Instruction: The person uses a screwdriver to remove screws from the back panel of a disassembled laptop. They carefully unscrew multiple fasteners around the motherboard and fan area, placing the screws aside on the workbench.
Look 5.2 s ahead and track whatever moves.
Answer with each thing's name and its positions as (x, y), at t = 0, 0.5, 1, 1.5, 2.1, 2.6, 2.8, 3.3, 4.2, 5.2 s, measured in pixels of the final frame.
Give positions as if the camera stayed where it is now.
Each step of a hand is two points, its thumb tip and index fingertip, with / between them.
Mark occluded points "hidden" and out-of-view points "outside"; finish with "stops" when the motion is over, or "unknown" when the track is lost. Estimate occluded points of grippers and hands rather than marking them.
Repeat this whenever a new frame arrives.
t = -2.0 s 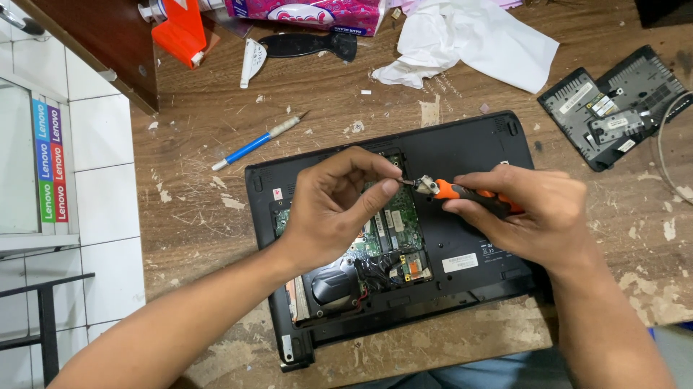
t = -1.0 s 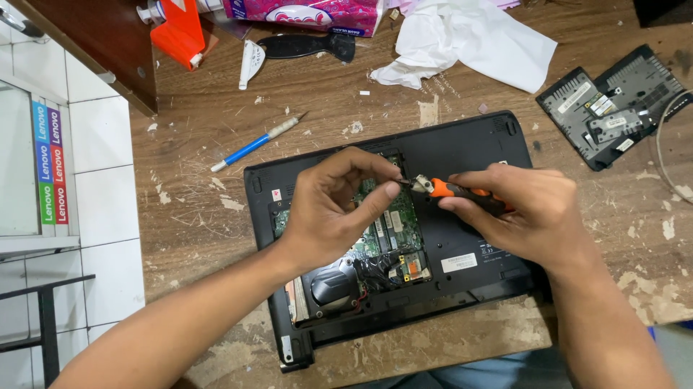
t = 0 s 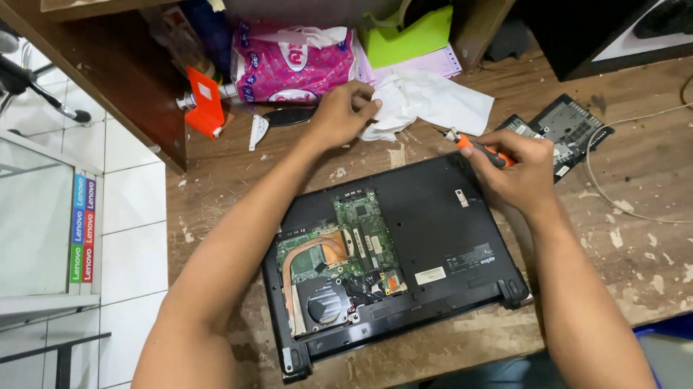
orange and black screwdriver: (483, 152) (479, 153) (516, 129) (555, 112) (551, 109) (542, 113) (541, 113) (528, 120) (523, 124) (484, 143)
left hand: (378, 104)/(373, 94) (360, 81)/(353, 80) (342, 64)/(328, 50) (459, 134)/(477, 106) (465, 128)/(463, 125) (463, 125)/(461, 127) (461, 127)/(461, 126) (460, 124)/(459, 127) (452, 125)/(455, 125) (395, 218)/(405, 203)
right hand: (467, 147)/(475, 141) (462, 150)/(472, 149) (504, 119)/(513, 124) (550, 98)/(554, 106) (544, 99)/(552, 108) (535, 101)/(543, 113) (533, 102)/(541, 108) (516, 111)/(527, 111) (512, 115)/(521, 113) (485, 144)/(487, 132)

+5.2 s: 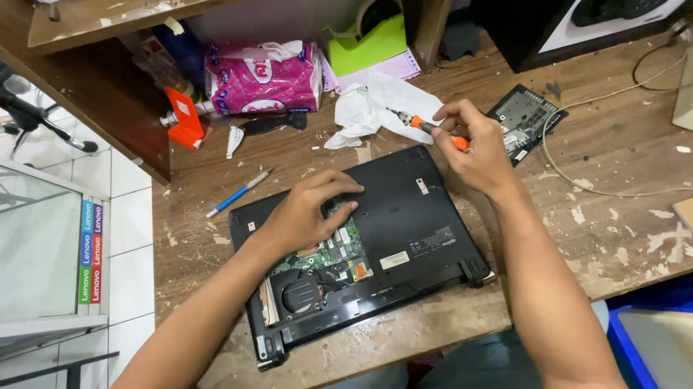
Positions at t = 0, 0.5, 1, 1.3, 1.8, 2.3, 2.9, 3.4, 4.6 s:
orange and black screwdriver: (435, 131) (431, 133) (384, 228) (344, 277) (331, 306) (319, 310) (343, 313) (340, 312) (330, 312)
left hand: (355, 205)/(363, 191) (356, 225)/(363, 215) (354, 237)/(357, 230) stops
right hand: (436, 132)/(436, 120) (430, 128)/(447, 119) (390, 228)/(405, 195) (353, 283)/(350, 252) (343, 314)/(334, 299) (335, 324)/(319, 314) (341, 335)/(368, 319) (348, 330)/(350, 304) (328, 324)/(348, 311)

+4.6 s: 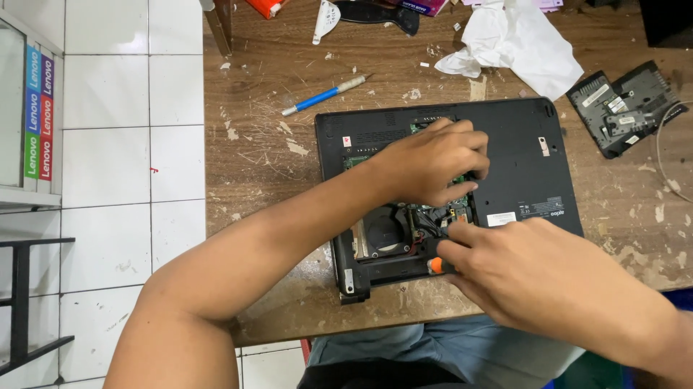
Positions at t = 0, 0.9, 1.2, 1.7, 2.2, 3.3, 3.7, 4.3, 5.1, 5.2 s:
orange and black screwdriver: (446, 265) (456, 261) (449, 266) (450, 264) (448, 265) (563, 146) (575, 117) (593, 92) (583, 117) (579, 121)
left hand: (472, 190)/(471, 182) (472, 189)/(472, 183) (471, 189)/(471, 183) (471, 188)/(470, 183) (473, 187)/(470, 183) (475, 158)/(483, 147) (481, 147)/(490, 139) (463, 107)/(479, 82) (489, 140)/(502, 123) (497, 143)/(508, 131)
right hand: (445, 277)/(469, 268) (441, 268)/(489, 270) (444, 280)/(486, 278) (443, 276)/(486, 279) (447, 280)/(480, 281) (567, 138)/(576, 141) (586, 113)/(594, 120) (598, 94)/(615, 90) (614, 104)/(615, 103) (611, 107)/(608, 106)

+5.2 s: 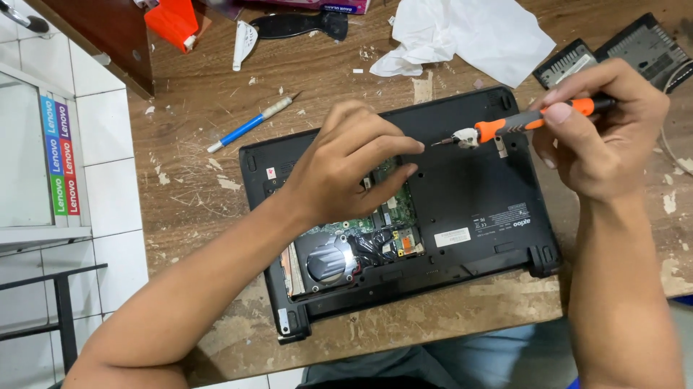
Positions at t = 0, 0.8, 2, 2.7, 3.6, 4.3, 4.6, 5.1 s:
orange and black screwdriver: (519, 122) (478, 145) (460, 147) (477, 130) (462, 132) (455, 130) stops
left hand: (415, 164)/(417, 152) (413, 168)/(420, 154) (403, 151)/(401, 155) (387, 131)/(390, 131) (378, 125)/(386, 129) (370, 116)/(381, 113) (371, 112)/(380, 109) (374, 111)/(380, 109)
right hand: (550, 102)/(553, 100) (501, 117)/(505, 128) (477, 132)/(494, 141) (498, 116)/(512, 126) (488, 125)/(501, 129) (467, 143)/(483, 135) (471, 145)/(481, 136) (459, 148)/(478, 129)

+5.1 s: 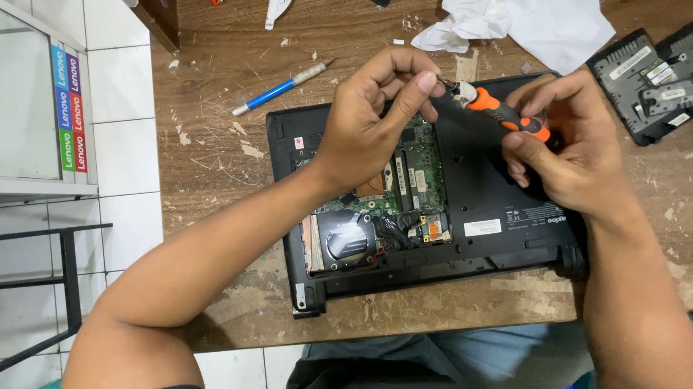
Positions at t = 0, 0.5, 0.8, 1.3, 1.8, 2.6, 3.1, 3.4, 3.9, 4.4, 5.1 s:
orange and black screwdriver: (505, 115) (530, 104) (539, 110) (514, 190) (349, 287) (335, 303) (345, 291) (341, 292) (344, 290) hidden hidden
left hand: (429, 81)/(434, 80) (417, 74)/(429, 74) (416, 75)/(426, 82) (407, 71)/(418, 79) (410, 96)/(413, 109) (424, 97)/(417, 112) (424, 97)/(418, 113) (420, 97)/(410, 114) (427, 95)/(419, 112) (428, 96)/(426, 109) (430, 97)/(429, 110)
right hand: (507, 133)/(533, 113) (538, 105)/(564, 102) (558, 89)/(581, 107) (528, 200)/(544, 176) (370, 303)/(359, 288) (340, 327)/(362, 307) (349, 300)/(399, 303) (347, 309)/(382, 301) (352, 296)/(390, 304) (371, 294)/(361, 301) (357, 290)/(386, 314)

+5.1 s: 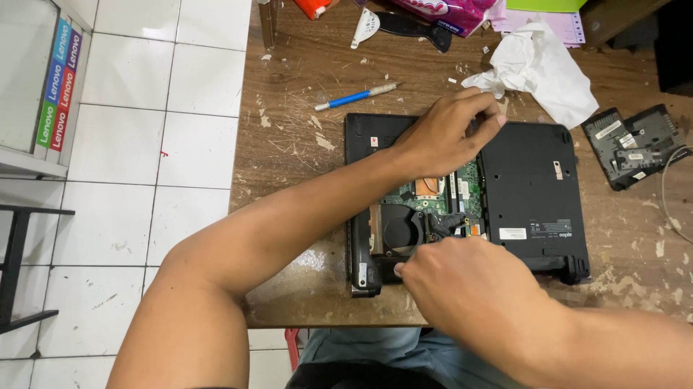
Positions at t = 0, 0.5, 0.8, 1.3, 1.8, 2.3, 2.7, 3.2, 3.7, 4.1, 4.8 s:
orange and black screwdriver: hidden hidden hidden hidden (557, 164) (537, 145) (530, 148) (527, 150) (531, 150) (537, 144) (546, 139)
left hand: (502, 119)/(492, 130) (502, 118)/(489, 129) (503, 120)/(493, 130) (502, 121)/(493, 130) (501, 118)/(495, 124) (509, 132)/(513, 116) (513, 140)/(520, 132) (510, 136)/(510, 133) (515, 131)/(518, 128) (511, 107)/(511, 108) (507, 101)/(505, 106)
right hand: (415, 273)/(439, 297) (439, 275)/(435, 291) (414, 277)/(432, 304) (429, 281)/(435, 303) (543, 172)/(552, 176) (514, 146)/(524, 134) (515, 148)/(523, 141) (515, 147)/(525, 142) (514, 149)/(522, 140) (522, 141)/(527, 136) (529, 134)/(534, 128)

